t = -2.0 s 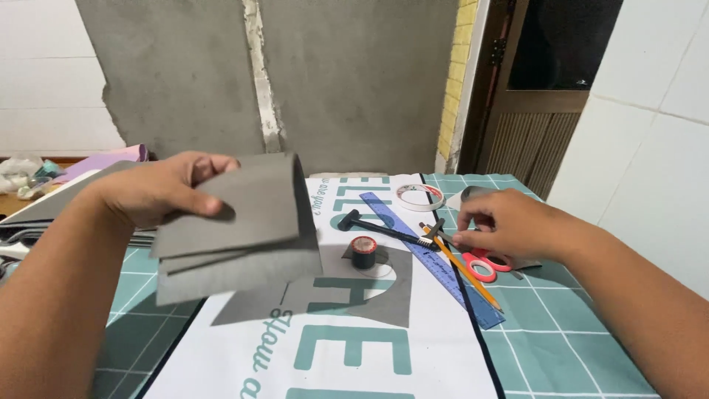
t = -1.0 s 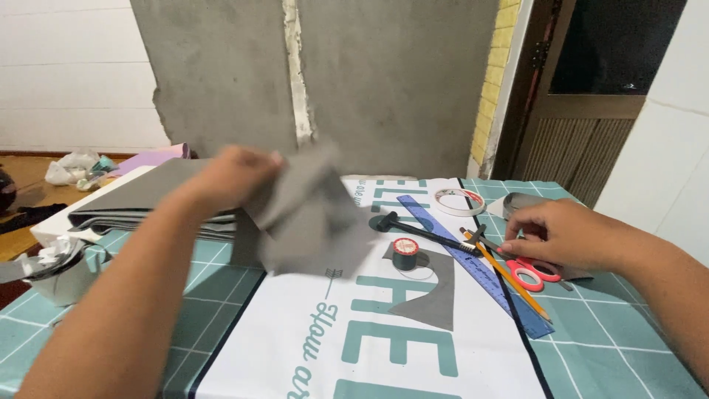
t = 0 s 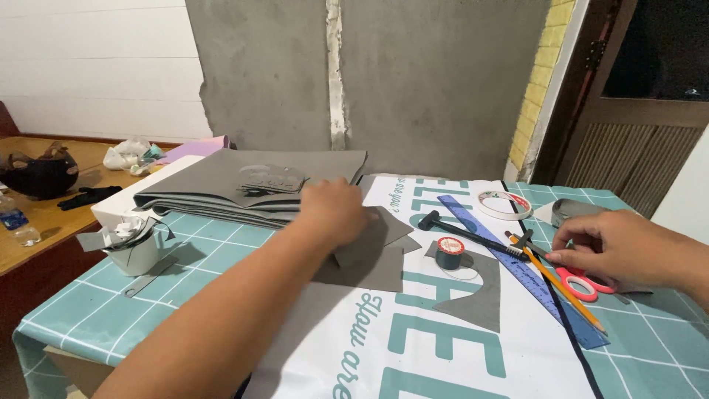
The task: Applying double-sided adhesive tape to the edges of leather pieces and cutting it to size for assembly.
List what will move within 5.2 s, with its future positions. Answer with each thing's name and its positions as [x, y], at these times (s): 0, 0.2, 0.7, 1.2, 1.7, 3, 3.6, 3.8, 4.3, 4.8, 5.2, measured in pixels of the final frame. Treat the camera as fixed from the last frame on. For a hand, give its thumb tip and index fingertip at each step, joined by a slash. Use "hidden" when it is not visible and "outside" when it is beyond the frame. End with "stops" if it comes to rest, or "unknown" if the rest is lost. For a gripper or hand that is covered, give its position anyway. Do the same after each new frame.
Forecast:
folded grey leather sheet: [377, 231] [386, 231] [329, 161] [312, 166] [340, 239] [337, 249] [342, 268] [342, 268] [342, 268] [342, 268] hidden
small stitched grey leather rectangle: hidden hidden hidden hidden [593, 257] [593, 257] [593, 257] [593, 257] [593, 257] [610, 224] [638, 172]
left hand: [377, 215]/[350, 202] [359, 244]/[356, 209] [338, 121]/[318, 130] [308, 106]/[305, 142] [350, 204]/[345, 197] [353, 217]/[345, 197] [400, 218]/[401, 196] [436, 218]/[442, 195] [447, 204]/[454, 200] [447, 236]/[456, 231] [447, 236]/[451, 232]
right hand: [548, 258]/[556, 262] [547, 259]/[554, 262] [547, 260]/[558, 263] [546, 259]/[554, 265] outside/[499, 279] outside/[427, 355] [534, 297]/[515, 200] [558, 237]/[553, 200] [572, 220]/[590, 220] [606, 228]/[611, 242] [641, 173]/[632, 183]

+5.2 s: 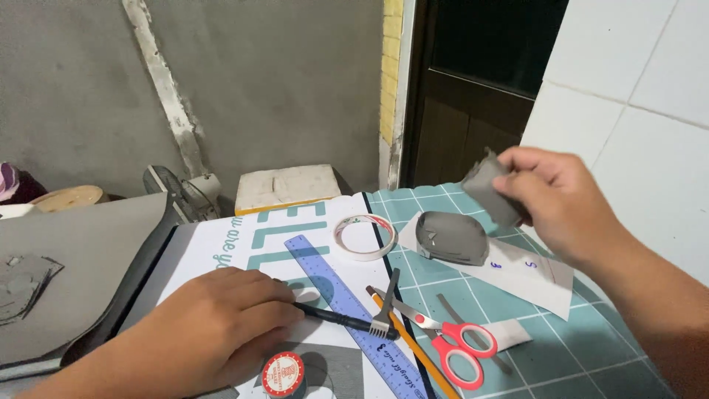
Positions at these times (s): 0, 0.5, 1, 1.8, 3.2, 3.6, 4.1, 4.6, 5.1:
rounded grey leather pouch shell: [452, 237] [452, 237] [440, 235] [488, 166] [437, 223] [425, 234] [382, 288] [358, 295] [357, 292]
small stitched grey leather rectangle: [493, 191] [467, 300] stops
small thin grey leather strip: hidden hidden hidden hidden [444, 250] [444, 250] [444, 250] [444, 250] [414, 280]
left hand: [289, 333]/[296, 319] [259, 296]/[275, 245] [188, 246]/[191, 197] [179, 249]/[210, 207] [194, 246]/[226, 210] [240, 260]/[243, 229] [292, 274]/[297, 249] [319, 302]/[325, 259] [321, 305]/[324, 262]
right hand: [494, 183]/[488, 197] [448, 256]/[446, 271] [452, 246]/[445, 253] [511, 181]/[506, 162] [470, 204]/[465, 178] [459, 215]/[453, 190] [416, 261]/[431, 263] [392, 338]/[391, 300] [386, 342]/[372, 331]

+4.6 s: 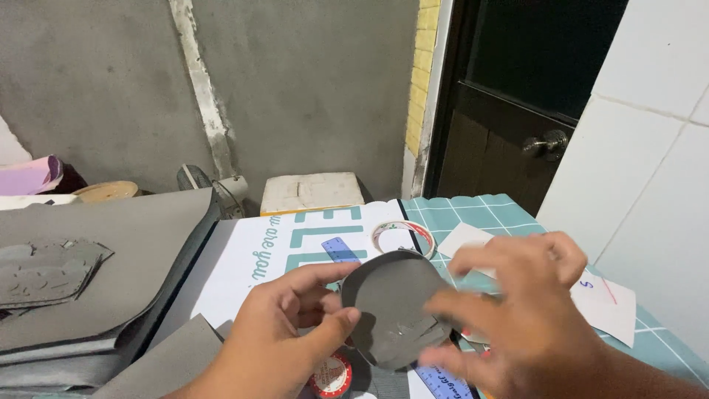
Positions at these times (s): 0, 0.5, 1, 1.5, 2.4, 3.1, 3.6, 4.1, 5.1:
dark thread spool with red label: [330, 376] [330, 376] [330, 376] [318, 284] [319, 314] hidden hidden [314, 336] [314, 336]
rounded grey leather pouch shell: [397, 308] [394, 306] [398, 290] [403, 296] [408, 299] [398, 304] [403, 311] [315, 214] [289, 249]
small thin grey leather strip: [419, 332] [430, 327] [440, 322] [419, 318] [430, 277] [421, 286] hidden hidden hidden
left hand: [356, 313]/[362, 269] [358, 316]/[361, 272] [332, 398]/[352, 350] [297, 257]/[338, 269] [323, 318]/[337, 304] [367, 328]/[359, 349] [376, 341]/[374, 347] [275, 249]/[299, 248] [267, 282]/[271, 276]
right hand: [431, 357]/[431, 317] [424, 361]/[408, 348] [430, 329]/[415, 332] [436, 315]/[422, 315] [449, 283]/[435, 275] [440, 288]/[426, 284] [423, 308]/[421, 292] [486, 265]/[502, 278] [497, 240]/[498, 231]

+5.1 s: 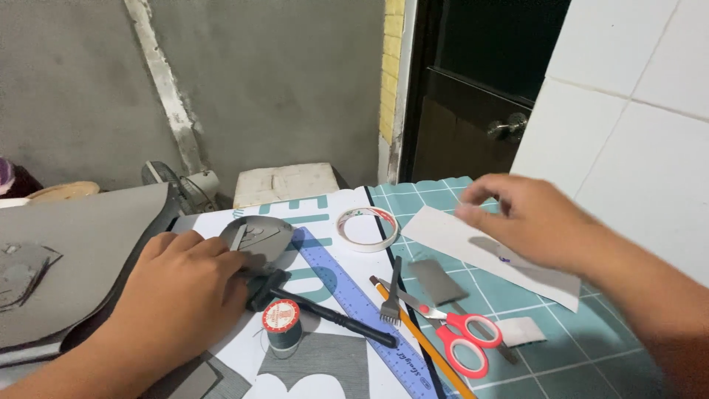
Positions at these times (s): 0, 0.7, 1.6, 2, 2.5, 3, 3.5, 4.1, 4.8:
white paper template: [487, 253] [497, 255] [466, 192] [443, 226] [485, 255] stops
roll of double-sided tape: [368, 228] [368, 228] [368, 228] [368, 228] [368, 228] [368, 228] [368, 228] [368, 228] [427, 209]
teal checked tablecloth: [543, 332] [543, 332] [543, 332] [543, 332] [543, 332] [543, 332] [410, 197] [402, 195] [414, 243]
left hand: [235, 276]/[240, 269] [235, 277]/[235, 272] [238, 278]/[230, 277] stops
right hand: [459, 220]/[461, 212] [489, 270]/[531, 230] [495, 206]/[501, 211] [450, 229]/[464, 214] [432, 221]/[429, 225] [396, 205]/[376, 194] [395, 214]/[395, 202] [396, 199]/[391, 193] [427, 201]/[433, 204]

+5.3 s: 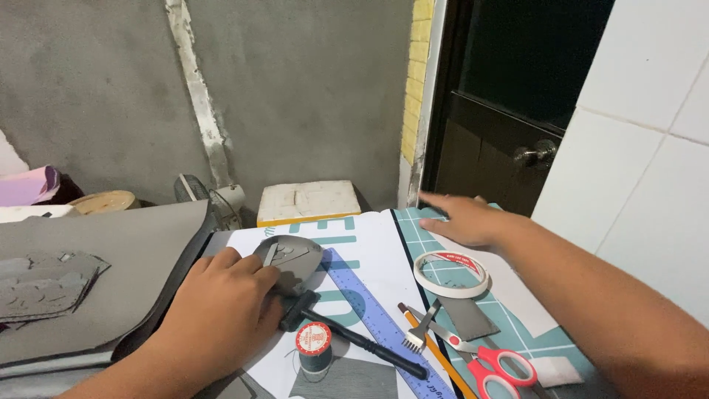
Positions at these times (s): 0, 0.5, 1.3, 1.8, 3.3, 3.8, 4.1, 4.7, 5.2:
folded grey leather sheet: [227, 390] [227, 390] [227, 390] [227, 390] outside [160, 375] [167, 386] [172, 278] [102, 228]
grey leather scrap with heart cutout: [360, 379] [360, 379] [360, 379] [360, 379] [360, 379] [360, 379] [360, 379] [318, 376] [300, 369]
dark thread spool with red label: [315, 348] [315, 348] [315, 348] [315, 348] [350, 304] [380, 274] [362, 294] [362, 308] [362, 308]
rounded grey leather pouch shell: [288, 260] [289, 260] [267, 222] [261, 252] [248, 279] stops
blue plastic ruler: [389, 330] [389, 330] [394, 328] [422, 310] [465, 358] stops
teal checked tablecloth: [427, 238] [449, 232] [443, 222] stops
left hand: [272, 295]/[257, 301] [272, 294]/[260, 298] [246, 240]/[237, 258] [240, 260]/[245, 261] outside/[216, 336] [186, 328]/[223, 283] [189, 329]/[229, 293] [167, 228]/[180, 222] [93, 159]/[57, 178]
right hand: [422, 220]/[417, 201] [464, 238]/[464, 234] [357, 287]/[340, 250] [399, 302]/[370, 257] [356, 309]/[346, 303] [381, 280]/[374, 273] [367, 308]/[371, 296] outside [392, 356]/[359, 308]

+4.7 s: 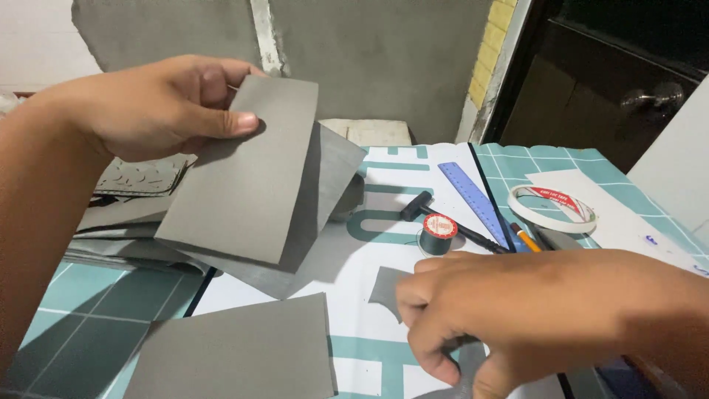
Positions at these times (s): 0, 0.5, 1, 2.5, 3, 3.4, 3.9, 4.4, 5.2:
folded grey leather sheet: [255, 177] [197, 116] [191, 94] [207, 185] [322, 283] [327, 294] [339, 294] [344, 304] [363, 304]
flat rectangular grey leather piece: [238, 355] [238, 355] [305, 355] [408, 359] stops
grey leather scrap with heart cutout: [390, 288] [375, 278] [358, 267] [358, 267] hidden hidden hidden hidden hidden
left hand: [255, 124]/[265, 122] [189, 40]/[158, 56] [181, 13]/[199, 25] [275, 120]/[249, 118] [265, 19]/[289, 38] [58, 102]/[124, 123] [150, 182]/[130, 177] [143, 185]/[93, 166] outside
right hand: [486, 391]/[467, 383] [502, 270]/[455, 224] [387, 396]/[377, 358] [450, 236]/[463, 260] [405, 280]/[391, 270] [373, 391]/[346, 308] [387, 385]/[358, 314] outside/[366, 332] outside/[382, 341]

